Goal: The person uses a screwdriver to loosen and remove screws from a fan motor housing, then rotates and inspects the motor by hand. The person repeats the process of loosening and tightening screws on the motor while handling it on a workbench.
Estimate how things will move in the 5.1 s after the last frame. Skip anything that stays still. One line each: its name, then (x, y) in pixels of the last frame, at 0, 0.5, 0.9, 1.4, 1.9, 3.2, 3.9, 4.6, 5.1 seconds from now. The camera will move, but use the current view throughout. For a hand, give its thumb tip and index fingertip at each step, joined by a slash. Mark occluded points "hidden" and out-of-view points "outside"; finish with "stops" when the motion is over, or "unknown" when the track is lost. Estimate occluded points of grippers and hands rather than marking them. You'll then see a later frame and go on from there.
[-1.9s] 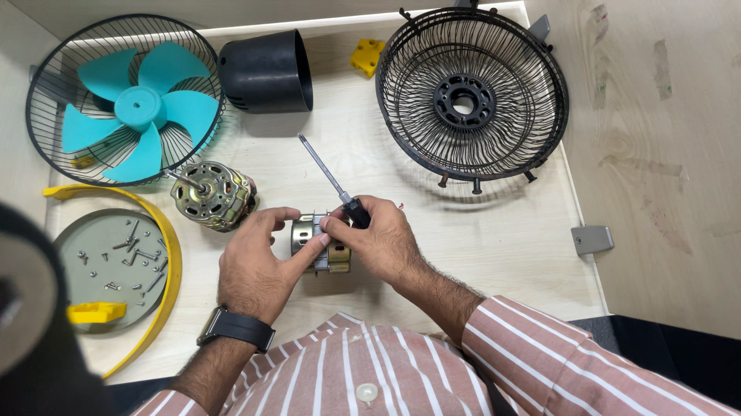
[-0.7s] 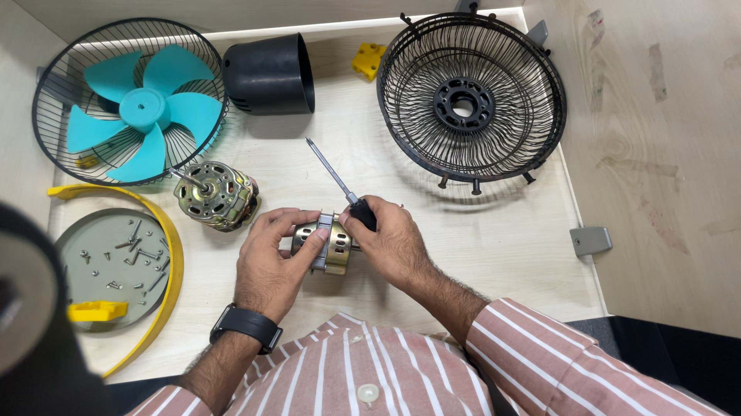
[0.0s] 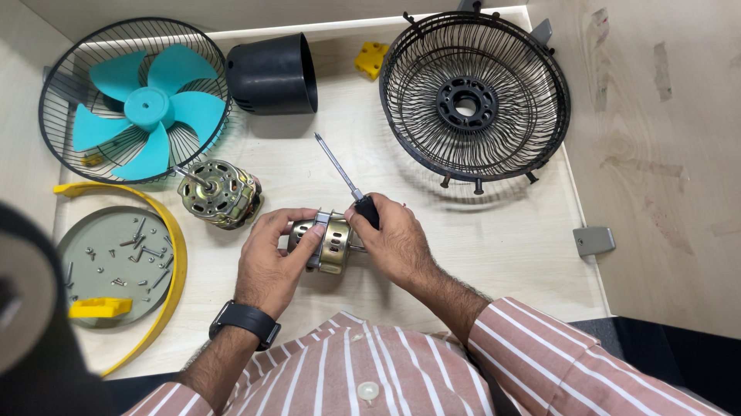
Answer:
brass-colored fan motor with gray band: (320, 243) (317, 242) (315, 242) (312, 243) (314, 244) (323, 240) (319, 240) (334, 239) (335, 243)
black-handled screwdriver: (358, 195) (354, 191) (340, 201) (324, 217) (326, 218) (380, 208) (364, 197) (373, 207) (373, 207)
left hand: (319, 229)/(314, 217) (320, 224)/(312, 207) (296, 217)/(291, 217) (138, 261)/(132, 268) (132, 266)/(117, 250) (327, 275)/(313, 211) (322, 280)/(318, 205) (335, 283)/(316, 209) (333, 283)/(303, 218)
right hand: (349, 213)/(359, 223) (345, 205)/(346, 215) (326, 217)/(335, 216) (314, 243)/(325, 231) (315, 244)/(327, 233) (387, 231)/(395, 199) (386, 238)/(362, 200) (345, 252)/(353, 212) (345, 232)/(365, 219)

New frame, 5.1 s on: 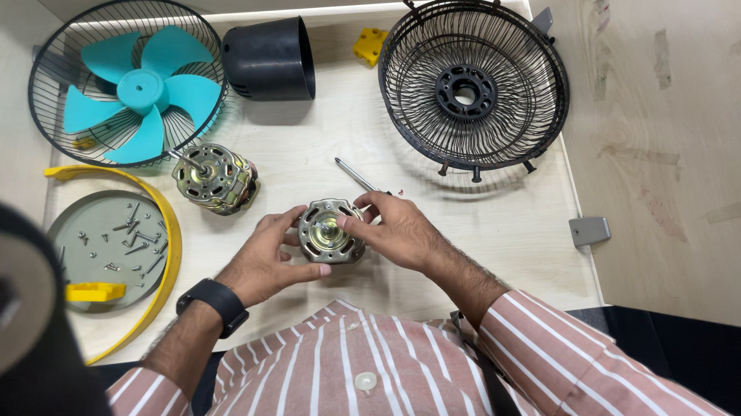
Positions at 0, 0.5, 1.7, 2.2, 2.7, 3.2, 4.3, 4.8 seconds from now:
brass-colored fan motor with gray band: (331, 231) (327, 231) (331, 234) (330, 234) (329, 232) (328, 216) (324, 154) (332, 157)
left hand: (329, 271)/(300, 206) (313, 235)/(301, 225) (310, 226)/(301, 234) (309, 223)/(305, 234) (314, 226)/(304, 228) (308, 208)/(302, 213) (284, 156)/(292, 145) (292, 160)/(301, 142)
right hand: (341, 220)/(362, 207) (325, 226)/(362, 213) (331, 224)/(366, 213) (331, 222)/(364, 215) (333, 223)/(361, 216) (334, 202)/(357, 205) (359, 148)/(352, 138) (317, 172)/(351, 141)

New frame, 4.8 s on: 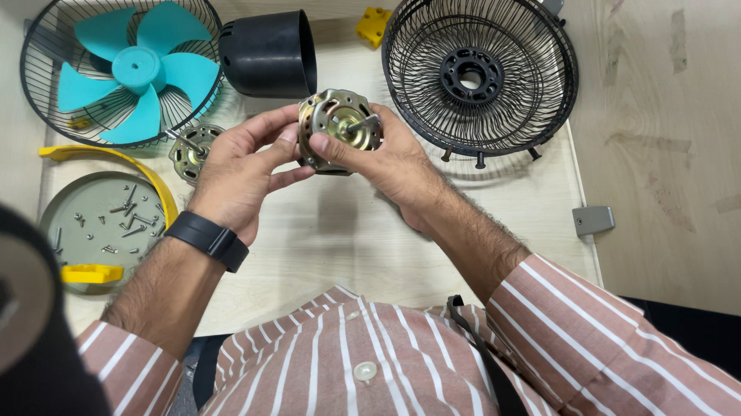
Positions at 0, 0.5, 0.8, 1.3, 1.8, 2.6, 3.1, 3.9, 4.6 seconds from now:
brass-colored fan motor with gray band: (338, 132) (337, 145) (331, 150) (324, 150) (328, 159) (317, 152) (327, 161) (330, 174) (332, 171)
left hand: (297, 133)/(306, 115) (310, 115)/(294, 83) (325, 125)/(331, 127) (308, 123)/(323, 120) (314, 140)/(325, 126) (303, 131)/(313, 133) (310, 144)/(308, 152) (320, 167)/(335, 179) (322, 166)/(337, 177)
right hand: (323, 145)/(359, 118) (347, 139)/(351, 139) (352, 131)/(336, 142) (334, 132)/(346, 129) (339, 143)/(340, 140) (331, 141)/(370, 119) (339, 149)/(364, 151) (344, 165)/(356, 167) (347, 165)/(342, 161)

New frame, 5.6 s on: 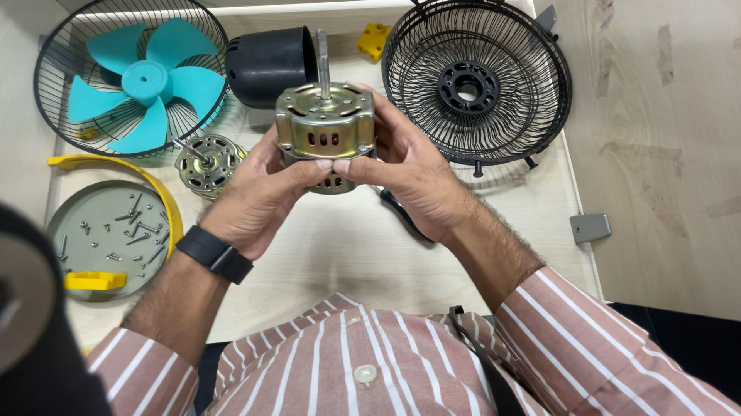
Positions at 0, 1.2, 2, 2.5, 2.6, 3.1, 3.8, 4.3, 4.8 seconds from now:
brass-colored fan motor with gray band: (326, 134) (348, 101) (330, 127) (313, 135) (313, 134) (314, 132) (320, 135) (328, 164) (332, 169)
left hand: (321, 166)/(317, 119) (287, 88)/(301, 125) (303, 122)/(328, 134) (301, 176)/(306, 112) (300, 175)/(301, 113) (299, 164)/(307, 104) (328, 152)/(310, 119) (350, 205)/(308, 135) (363, 209)/(310, 137)
right hand: (344, 165)/(351, 92) (406, 76)/(318, 113) (334, 139)/(358, 105) (316, 187)/(339, 81) (317, 187)/(338, 82) (321, 179)/(343, 86) (359, 130)/(353, 108) (341, 135)/(325, 172) (348, 129)/(327, 155)

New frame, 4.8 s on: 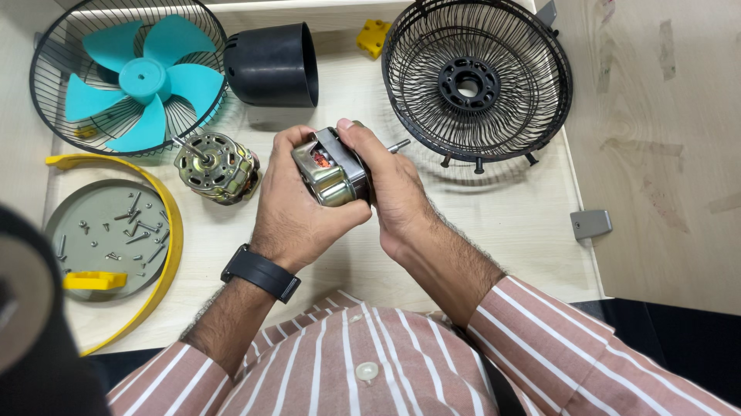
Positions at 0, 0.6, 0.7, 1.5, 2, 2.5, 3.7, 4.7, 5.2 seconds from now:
brass-colored fan motor with gray band: (332, 166) (334, 166) (333, 168) (322, 185) (339, 201) (333, 221) (327, 220) (335, 219) (335, 217)
left hand: (363, 207)/(310, 133) (365, 207)/(308, 134) (365, 208)/(308, 134) (353, 230)/(302, 161) (328, 222)/(317, 191) (309, 190)/(315, 207) (316, 184)/(324, 198) (332, 161)/(319, 185) (330, 163)/(318, 187)
right hand: (349, 126)/(327, 152) (351, 124)/(333, 141) (350, 126)/(332, 143) (323, 191)/(347, 184) (336, 244)/(359, 164) (330, 191)/(363, 195) (324, 211)/(358, 205) (338, 212)/(352, 216) (340, 212)/(354, 215)

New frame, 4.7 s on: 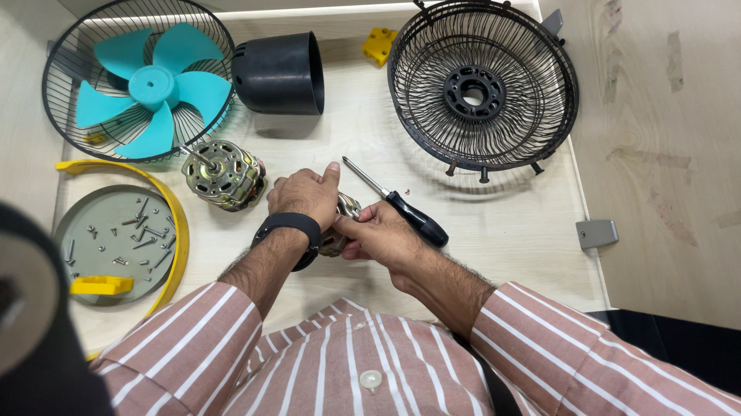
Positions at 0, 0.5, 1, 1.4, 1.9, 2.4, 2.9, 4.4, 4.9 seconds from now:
brass-colored fan motor with gray band: (337, 224) (337, 223) (336, 222) (328, 221) (329, 218) (332, 215) (336, 221) (337, 201) (325, 190)
left hand: (334, 166)/(321, 191) (331, 169)/(320, 192) (353, 187)/(339, 188) (335, 152)/(299, 174) (325, 149)/(291, 174) (320, 154)/(290, 185) (350, 171)/(318, 186) (326, 164)/(314, 182) (318, 173)/(315, 164)
right hand: (340, 218)/(354, 222) (341, 218)/(356, 221) (345, 216)/(359, 202) (331, 218)/(348, 237) (330, 208)/(344, 225) (318, 215)/(356, 211) (320, 218)/(356, 224) (328, 219)/(358, 202) (336, 167)/(372, 157)

